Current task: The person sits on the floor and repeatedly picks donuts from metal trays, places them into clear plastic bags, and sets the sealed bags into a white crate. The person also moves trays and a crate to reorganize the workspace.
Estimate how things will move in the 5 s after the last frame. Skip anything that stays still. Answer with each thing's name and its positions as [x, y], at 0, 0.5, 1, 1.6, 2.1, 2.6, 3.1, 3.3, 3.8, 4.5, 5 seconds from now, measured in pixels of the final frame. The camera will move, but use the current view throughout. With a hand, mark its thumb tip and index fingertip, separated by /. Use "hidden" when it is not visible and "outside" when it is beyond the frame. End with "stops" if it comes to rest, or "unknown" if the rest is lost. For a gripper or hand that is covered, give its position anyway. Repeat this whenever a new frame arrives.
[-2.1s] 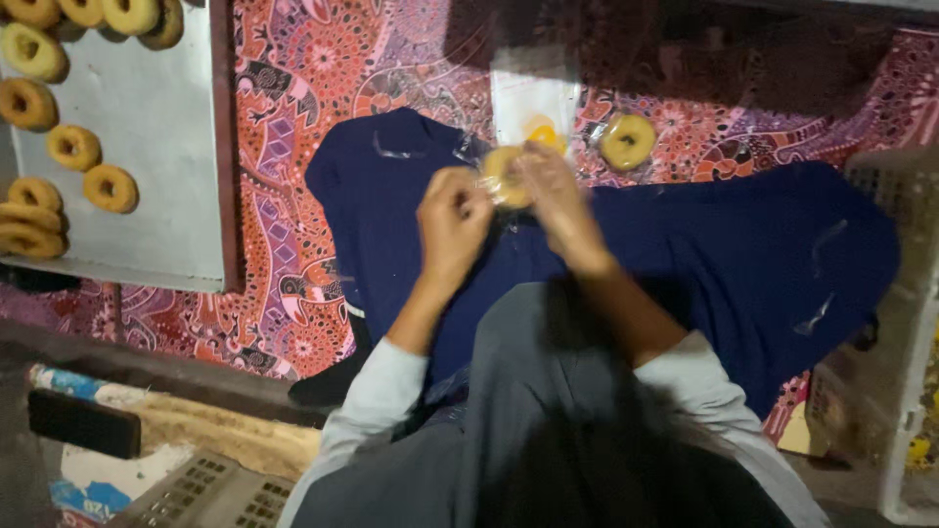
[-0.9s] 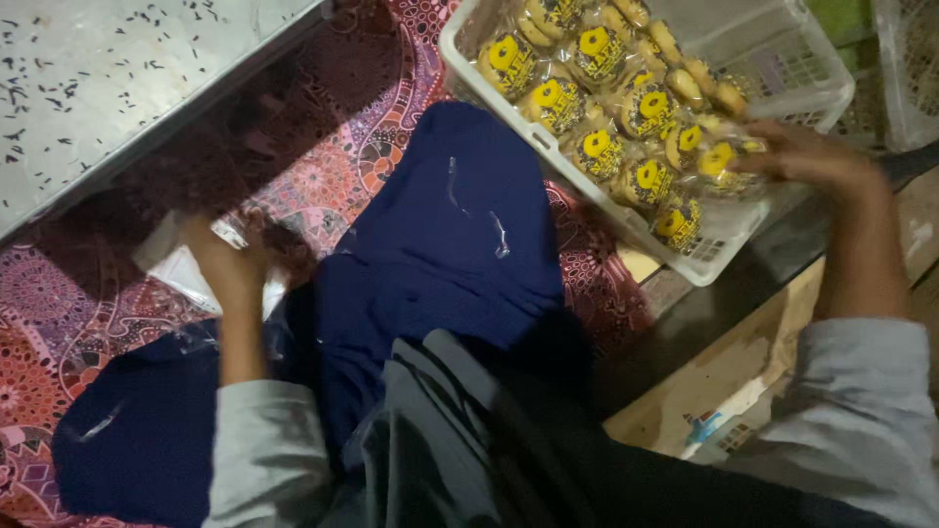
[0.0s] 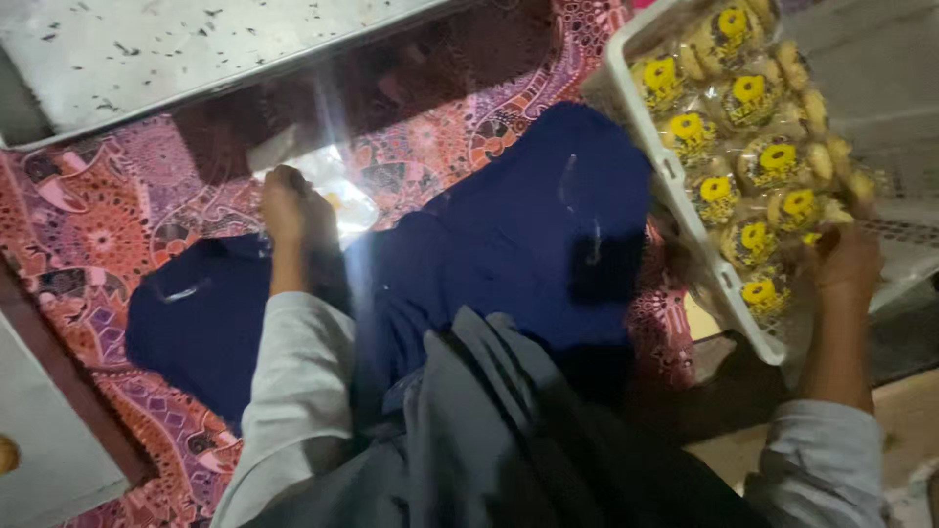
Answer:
clear plastic bag with yellow logo: hidden hidden hidden hidden hidden hidden [323, 193] [312, 178] [322, 189] [272, 84] [215, 80]
left hand: [310, 180]/[304, 175] [319, 180]/[302, 162] [331, 183]/[327, 176] [341, 190]/[341, 187] [347, 197]/[346, 194] [338, 200]/[335, 194] [299, 168]/[284, 151] [312, 182]/[252, 153] [294, 187]/[300, 171] [278, 94]/[219, 52] [130, 53]/[158, 44]
right hand: [804, 260]/[823, 253] [509, 176]/[490, 169] [388, 227]/[398, 217] [364, 152]/[372, 130] [381, 160]/[383, 141] [369, 155]/[375, 126] [311, 165]/[310, 157] [308, 133]/[302, 123] [331, 157]/[321, 149] [339, 137]/[311, 101] outside

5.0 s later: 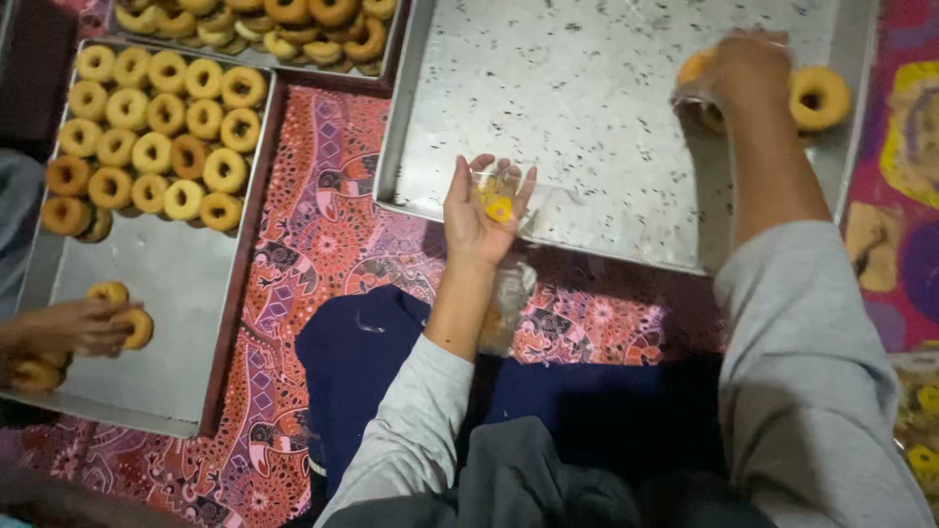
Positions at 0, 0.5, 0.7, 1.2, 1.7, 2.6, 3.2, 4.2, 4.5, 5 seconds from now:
chocolate sprinkle donut: [701, 76] [547, 270] [502, 295] [463, 303] [421, 330] [355, 455] [353, 455] [362, 388] [378, 388] [574, 306]
clear plastic bag with yellow logo: [502, 201] [498, 222] [458, 236] [435, 265] [394, 317] [360, 442] [356, 444] [362, 388] [378, 388] [574, 306]
left hand: [460, 159]/[482, 162] [448, 186]/[479, 167] [427, 212]/[468, 169] [441, 253]/[470, 209] [480, 337]/[481, 325] [353, 393]/[368, 383] [343, 406]/[350, 393] [363, 392]/[372, 397] [369, 403]/[370, 412] [501, 289]/[505, 274]
right hand: [679, 97]/[735, 38] [549, 285]/[578, 225] [511, 302]/[529, 246] [500, 289]/[502, 248] [480, 308]/[473, 268] [383, 420]/[391, 417] [429, 360]/[420, 330] [433, 358]/[433, 366] [431, 365]/[440, 366] [592, 280]/[602, 275]

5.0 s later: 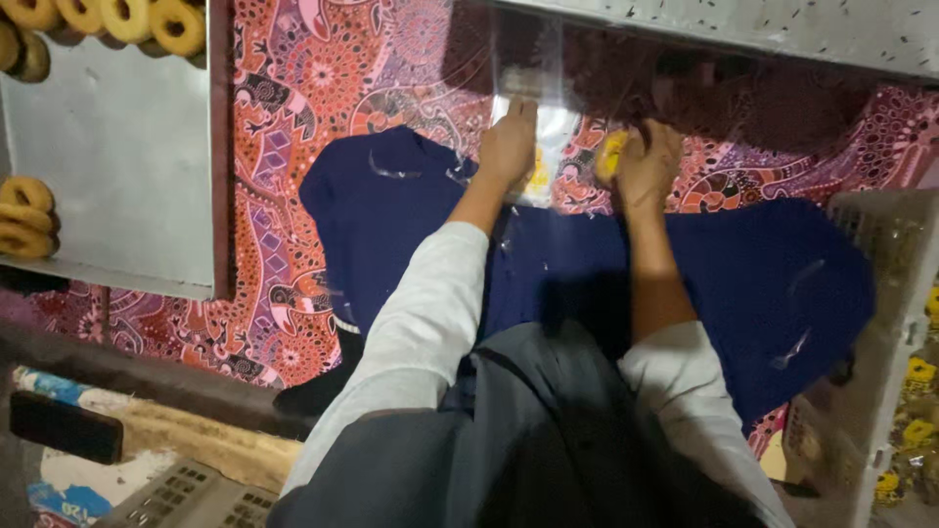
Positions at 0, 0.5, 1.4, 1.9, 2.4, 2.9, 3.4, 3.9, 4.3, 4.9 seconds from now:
chocolate sprinkle donut: hidden hidden outside [611, 14] [536, 96] [507, 108] [401, 322] [387, 322] [394, 267] [403, 304]
clear plastic bag with yellow logo: hidden [547, 110] outside outside [436, 26] [479, 108] [393, 329] [381, 330] [386, 258] [400, 295]
left hand: [524, 136]/[530, 117] [524, 104]/[506, 51] outside outside [443, 44]/outside [525, 168]/[470, 85] [393, 258]/[407, 250] [397, 252]/[401, 238] [394, 269]/[375, 242] [402, 262]/[390, 253]
right hand: [635, 125]/[646, 119] [567, 120]/[574, 90] outside [615, 80]/outside [527, 133]/[554, 40] [507, 120]/[525, 27] [430, 264]/[438, 247] [400, 261]/[374, 238] [449, 265]/[441, 221] [472, 220]/[447, 220]

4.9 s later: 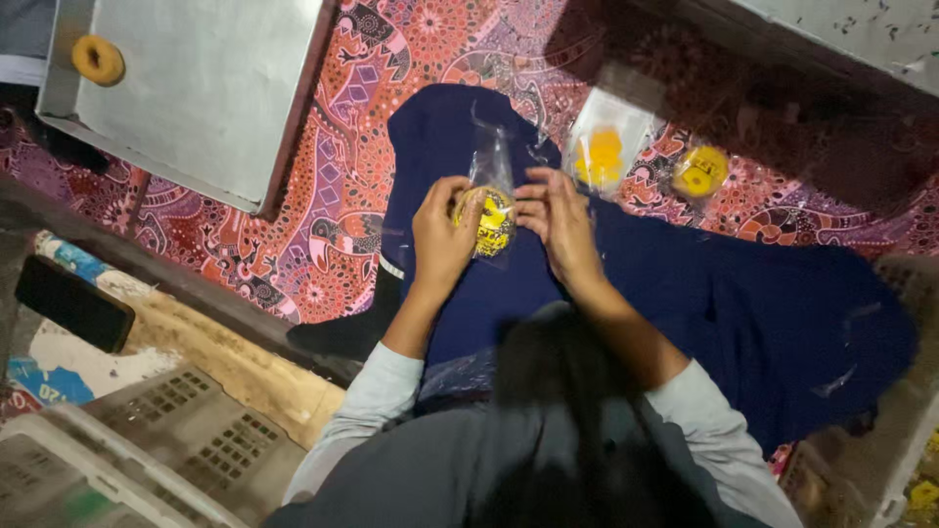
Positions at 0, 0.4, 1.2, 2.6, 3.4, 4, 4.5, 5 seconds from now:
chocolate sprinkle donut: [486, 220] [483, 232] [493, 162] [717, 155] stops
chocolate sprinkle donut: hidden hidden hidden hidden hidden outside outside [509, 183]
clear plastic bag with yellow logo: [487, 208] [483, 222] [493, 159] [717, 155] stops
clear plastic bag with yellow logo: hidden hidden hidden [661, 90] outside outside outside [510, 177]
left hand: [479, 191]/[466, 182] [467, 193]/[471, 191] [454, 166]/[457, 168] [646, 109]/[655, 84] outside outside [749, 36]/outside [484, 157]/[489, 149]
right hand: [552, 170]/[525, 167] [505, 198]/[506, 194] [551, 152]/[547, 157] [664, 96]/[678, 88] [875, 23]/[868, 7] outside [734, 20]/outside [540, 168]/[535, 162]

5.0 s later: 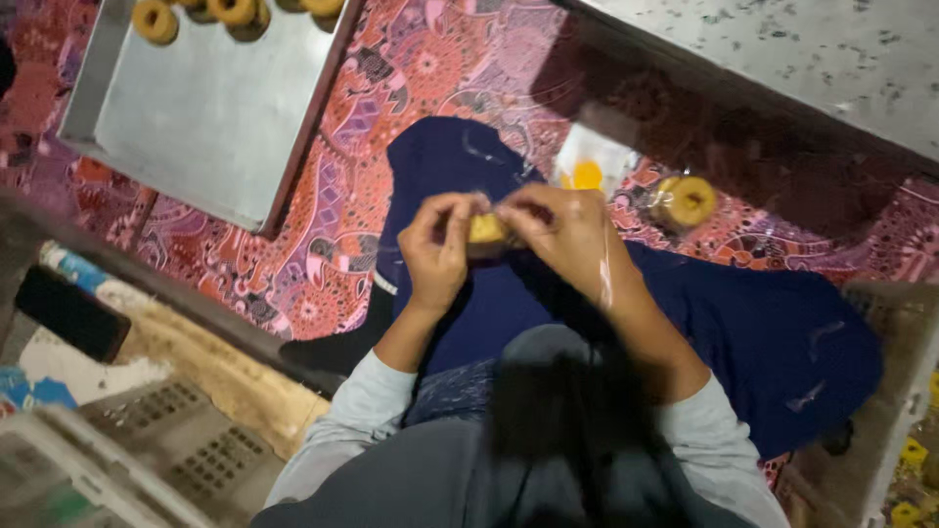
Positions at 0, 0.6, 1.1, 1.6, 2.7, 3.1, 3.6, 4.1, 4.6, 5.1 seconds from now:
chocolate sprinkle donut: [487, 229] [473, 231] [466, 244] [463, 236] [690, 221] stops
chocolate sprinkle donut: outside outside outside outside outside outside outside outside [626, 115] [560, 200]
clear plastic bag with yellow logo: [487, 224] [473, 227] [465, 231] [463, 231] [690, 221] stops
clear plastic bag with yellow logo: hidden hidden hidden hidden [614, 150] [616, 160] [582, 124] [556, 115] [559, 98] [523, 175]
left hand: [466, 206]/[470, 199] [450, 209]/[457, 200] [420, 200]/[435, 190] [435, 218]/[432, 235] [621, 161]/[621, 123] [606, 145]/[613, 120] [579, 105]/[577, 87] [552, 99]/[553, 90] [568, 96]/[575, 74] [550, 226]/[550, 196]
right hand: [516, 216]/[511, 210] [496, 179]/[490, 150] [490, 222]/[479, 210] [498, 223]/[502, 229] [627, 158]/[630, 151] [633, 170]/[648, 138] [695, 172]/[700, 159] [931, 57]/outside [597, 159]/[630, 105] [567, 215]/[567, 174]

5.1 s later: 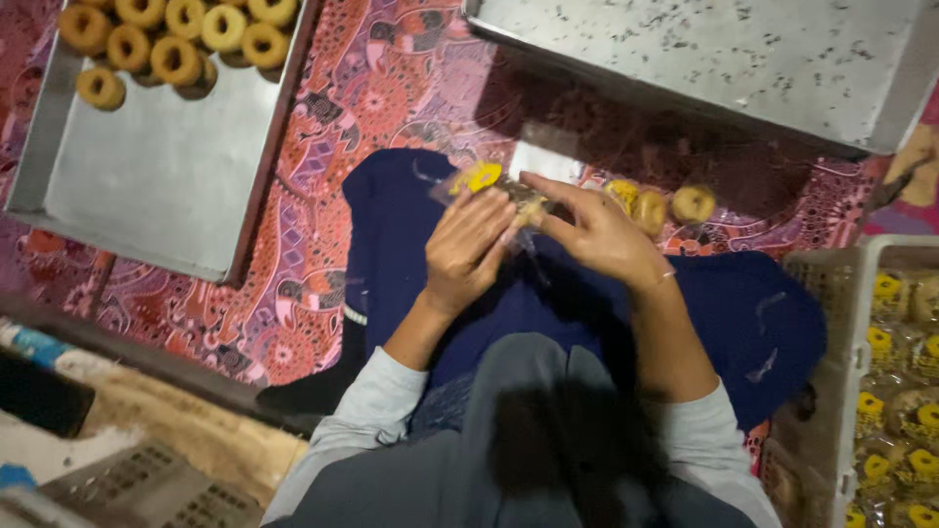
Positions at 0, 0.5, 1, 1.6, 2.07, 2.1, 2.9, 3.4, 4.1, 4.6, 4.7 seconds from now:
chocolate sprinkle donut: [693, 204] [693, 204] [693, 204] [693, 204] [693, 204] [693, 204] [693, 204] [693, 204] [725, 177] [685, 209] [678, 215]
chocolate sprinkle donut: [650, 213] [650, 213] [650, 213] [650, 213] [650, 213] [650, 213] [650, 213] [650, 213] [638, 199] [629, 188] [623, 188]
chocolate sprinkle donut: [514, 202] [422, 287] [429, 270] [449, 252] [464, 240] [457, 236] [462, 239] [521, 205] [617, 200] [679, 196] [670, 193]
clear plastic bag with yellow logo: [481, 182] [441, 270] [447, 253] [458, 236] [466, 224] [461, 220] [448, 232] [503, 205] [580, 192] [633, 184] [626, 179]
left hand: [514, 229]/[510, 200] [423, 237]/[437, 232] [419, 242]/[428, 233] [454, 252]/[457, 239] [439, 246]/[426, 227] [429, 242]/[418, 223] [409, 217]/[411, 221] [479, 221]/[478, 222] [726, 171]/[712, 162] [633, 171]/[650, 167] [623, 169]/[638, 162]
right hand: [529, 218]/[525, 178] [440, 260]/[440, 250] [498, 212]/[493, 188] [473, 247]/[462, 219] [467, 266]/[473, 225] [466, 263]/[470, 225] [473, 208]/[478, 212] [523, 224]/[529, 209] [746, 169]/[753, 175] [710, 213]/[708, 204] [670, 241]/[674, 222]

